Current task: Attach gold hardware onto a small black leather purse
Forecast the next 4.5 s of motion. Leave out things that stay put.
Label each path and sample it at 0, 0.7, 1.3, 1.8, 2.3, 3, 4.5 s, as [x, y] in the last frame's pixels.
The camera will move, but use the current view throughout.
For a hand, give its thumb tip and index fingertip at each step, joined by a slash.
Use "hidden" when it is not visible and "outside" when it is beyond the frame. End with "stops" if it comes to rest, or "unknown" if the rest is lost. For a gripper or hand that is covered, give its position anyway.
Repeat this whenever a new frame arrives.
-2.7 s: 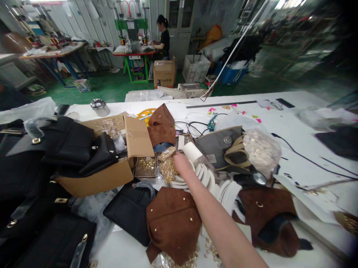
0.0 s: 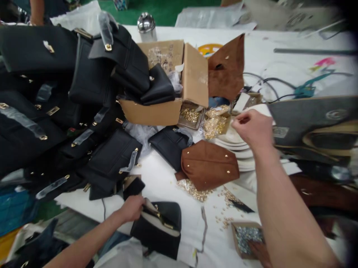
small black leather purse: hidden [150, 245] [146, 254] [147, 249] [147, 245] [145, 244] [145, 249]
small gold hardware piece: [233, 119] [138, 225] hidden hidden hidden hidden hidden
right hand: [234, 122]/[236, 121] [142, 231]/[139, 226] [132, 233]/[130, 229] [134, 232]/[133, 230] [136, 229]/[135, 226] [134, 228]/[134, 226] [133, 233]/[132, 229]

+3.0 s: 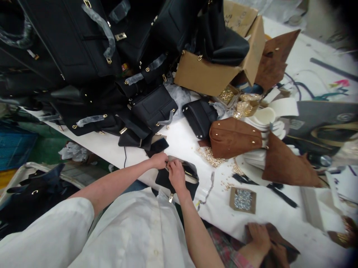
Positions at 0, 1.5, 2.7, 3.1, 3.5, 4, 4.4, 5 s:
small black leather purse: [178, 179] [178, 182] [180, 184] [182, 183] [182, 184] [182, 182] [183, 183] [185, 183]
left hand: [166, 165]/[166, 166] [164, 166]/[166, 168] [164, 173]/[166, 174] [165, 174]/[168, 175] [169, 180]/[170, 176] [170, 178]/[170, 171] [169, 176]/[171, 173] [169, 181]/[173, 173]
right hand: [170, 167]/[168, 166] [170, 170]/[169, 167] [169, 173]/[169, 171] [169, 175]/[167, 172] [170, 176]/[167, 173] [169, 174]/[167, 170] [170, 175]/[167, 171] [171, 177]/[168, 174]

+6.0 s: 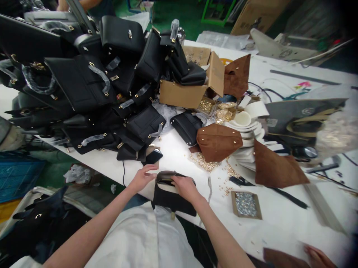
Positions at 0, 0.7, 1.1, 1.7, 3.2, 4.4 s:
small black leather purse: [175, 194] [111, 197] [51, 209] [19, 253] [123, 222] [125, 217]
left hand: [156, 176]/[158, 171] [98, 199]/[110, 195] [72, 214]/[92, 206] outside/[12, 216] [99, 204]/[110, 202] [101, 204]/[113, 188]
right hand: [174, 182]/[172, 179] [108, 176]/[111, 177] [41, 193]/[57, 192] [23, 222]/[36, 219] [109, 203]/[111, 204] [113, 203]/[116, 203]

